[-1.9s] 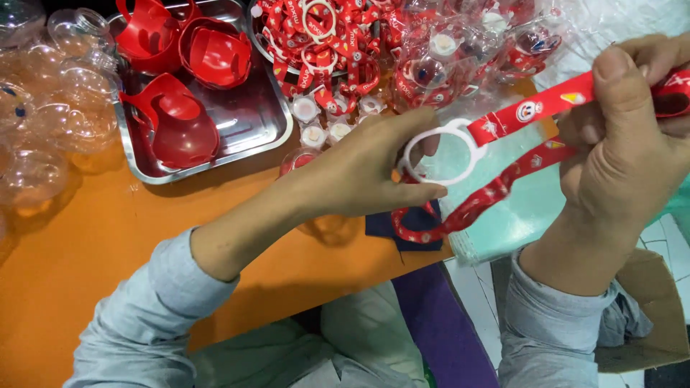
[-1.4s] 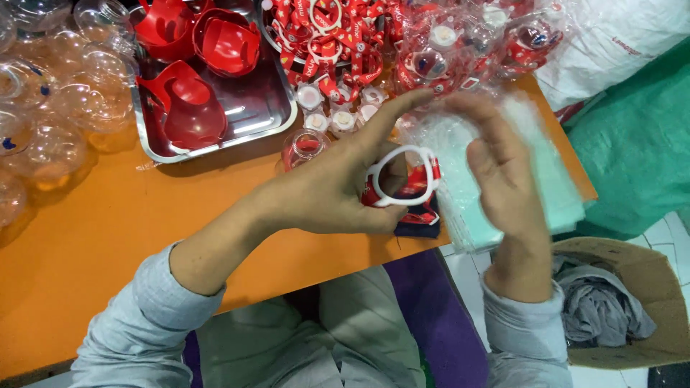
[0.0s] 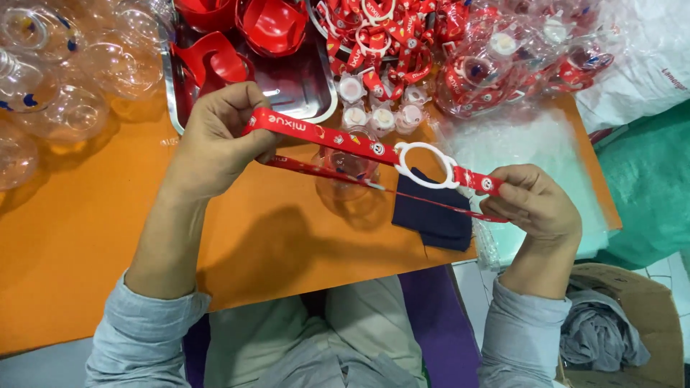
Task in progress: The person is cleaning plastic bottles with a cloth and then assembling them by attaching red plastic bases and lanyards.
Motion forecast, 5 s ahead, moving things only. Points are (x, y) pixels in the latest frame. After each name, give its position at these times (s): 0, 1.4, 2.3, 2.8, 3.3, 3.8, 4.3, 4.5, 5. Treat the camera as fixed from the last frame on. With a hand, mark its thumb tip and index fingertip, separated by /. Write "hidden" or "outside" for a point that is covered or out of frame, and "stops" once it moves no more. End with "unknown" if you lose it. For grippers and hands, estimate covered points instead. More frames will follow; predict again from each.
red lanyard with white ring: (377, 156) (358, 149) (363, 134) (366, 129) (377, 209) (377, 215) (379, 219) (375, 220) (372, 231)
left hand: (276, 136)/(261, 129) (211, 151)/(228, 138) (229, 116)/(244, 103) (239, 125)/(248, 144) (270, 161)/(283, 128) (353, 180)/(360, 195) (366, 183)/(365, 191) (371, 181)/(368, 199) (348, 137)/(351, 134)
right hand: (503, 188)/(484, 186) (492, 166)/(484, 171) (509, 148)/(502, 154) (514, 131)/(519, 157) (445, 175)/(432, 176) (420, 186)/(400, 177) (396, 174)/(390, 181) (385, 177)/(385, 188) (376, 139)/(372, 147)

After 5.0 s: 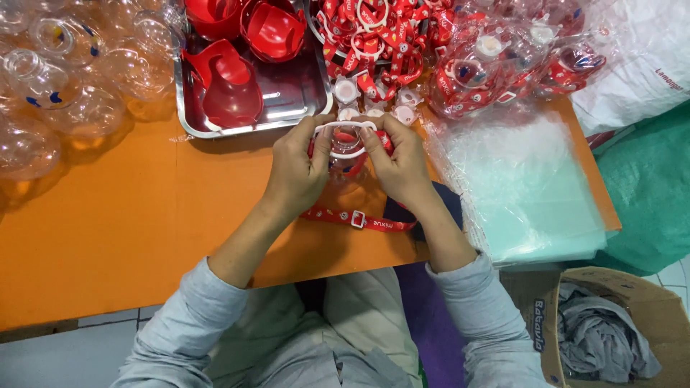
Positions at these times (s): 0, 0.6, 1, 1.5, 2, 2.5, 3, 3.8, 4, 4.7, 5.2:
red lanyard with white ring: (356, 216) (352, 214) (353, 214) (351, 212) (351, 215) (350, 214) (349, 216) (333, 211) (332, 211) (319, 205) (327, 209)
left hand: (332, 127)/(337, 125) (316, 128)/(319, 140) (309, 138)/(315, 148) (312, 141)/(310, 160) (312, 154)/(302, 168) (314, 151)/(308, 172) (317, 164)/(313, 169) (312, 159)/(309, 168) (308, 154)/(307, 161) (297, 174)/(307, 154) (318, 193)/(310, 132)
right hand: (359, 130)/(357, 138) (371, 133)/(369, 144) (367, 138)/(359, 146) (364, 153)/(362, 163) (365, 156)/(368, 171) (365, 159)/(364, 177) (366, 160)/(366, 175) (333, 200)/(357, 136) (324, 195)/(345, 142) (323, 203)/(346, 142) (320, 202)/(351, 135)

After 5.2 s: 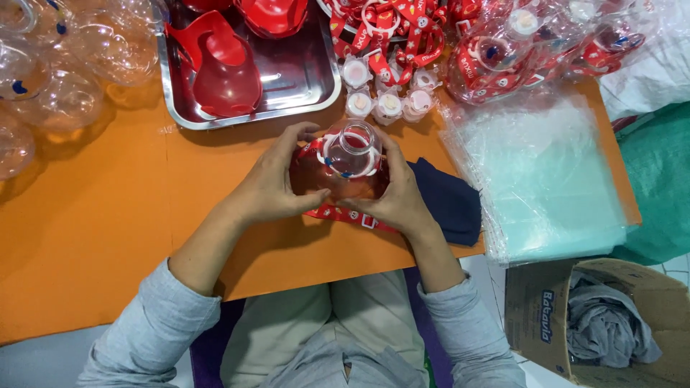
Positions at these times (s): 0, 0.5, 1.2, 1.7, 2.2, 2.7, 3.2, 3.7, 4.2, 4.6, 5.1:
left hand: (328, 195)/(319, 126) (336, 199)/(324, 134) (346, 202)/(336, 141) (347, 191)/(337, 133) (347, 190)/(344, 138) (330, 171)/(323, 175) (326, 156)/(320, 167) (324, 187)/(313, 142) (303, 171)/(321, 139) (322, 169)/(315, 171) (319, 167)/(313, 158)
right hand: (330, 205)/(366, 129) (337, 204)/(367, 130) (335, 216)/(353, 147) (326, 201)/(344, 129) (333, 204)/(345, 134) (324, 199)/(350, 128) (332, 203)/(350, 131) (334, 203)/(371, 125) (376, 188)/(375, 134) (391, 170)/(386, 139) (372, 175)/(370, 163)

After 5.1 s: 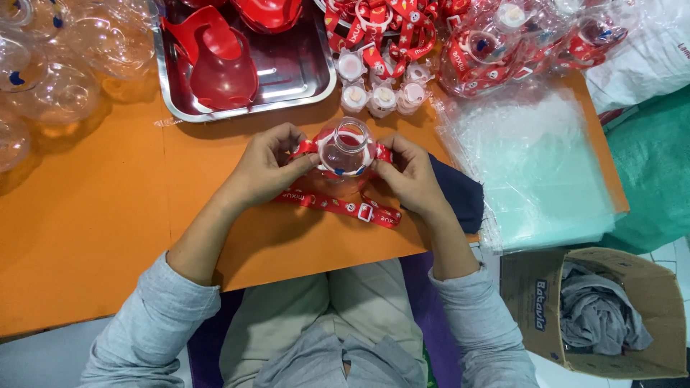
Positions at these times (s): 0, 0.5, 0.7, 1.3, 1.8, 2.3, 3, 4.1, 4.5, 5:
red lanyard with white ring: (341, 206) (342, 205) (340, 206) (344, 161) (351, 200) stops
clear bottle with red base: (345, 154) (345, 154) (345, 154) (329, 156) (339, 163) (335, 155) (333, 151) stops
clear and pinkish-white bottle cap: (412, 96) (412, 96) (412, 96) (412, 96) (412, 96) (412, 96) (414, 96) (338, 129) stops
left hand: (316, 158)/(310, 150) (297, 170)/(303, 166) (288, 153)/(297, 149) (243, 164)/(257, 142) (294, 185)/(275, 121) (343, 183)/(335, 122) (345, 180)/(333, 122) stops
right hand: (368, 165)/(366, 154) (388, 166)/(388, 146) (380, 179)/(375, 133) (446, 145)/(442, 131) (419, 159)/(428, 134) (411, 112)/(418, 94) (400, 109)/(419, 76) (341, 149)/(324, 106) (323, 147)/(360, 121) (334, 150)/(328, 103)

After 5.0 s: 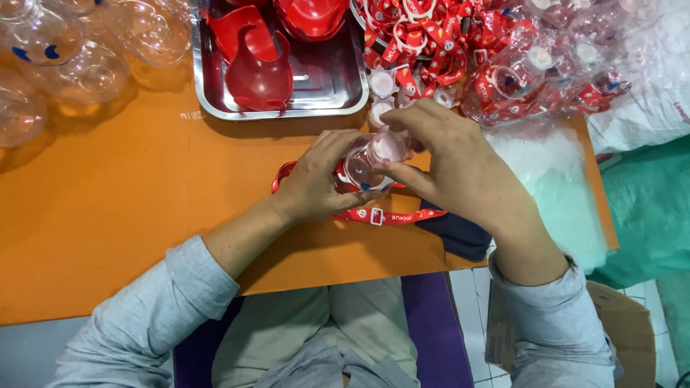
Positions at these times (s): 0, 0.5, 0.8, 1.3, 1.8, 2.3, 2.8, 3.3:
clear and pinkish-white bottle cap: (388, 149) (480, 102) (437, 152) (441, 122) (439, 120) (447, 120) (455, 119) (463, 118)
left hand: (383, 193)/(371, 141) (380, 195)/(372, 139) (373, 195)/(372, 138) (376, 192)/(371, 137) (368, 194)/(364, 139) (369, 196)/(360, 137) (363, 189)/(358, 136) (362, 186)/(358, 134)
right hand: (380, 166)/(381, 120) (457, 114)/(487, 71) (427, 161)/(440, 136) (429, 131)/(450, 116) (418, 129)/(440, 104) (371, 128)/(383, 89) (432, 143)/(449, 120) (459, 123)/(471, 110)

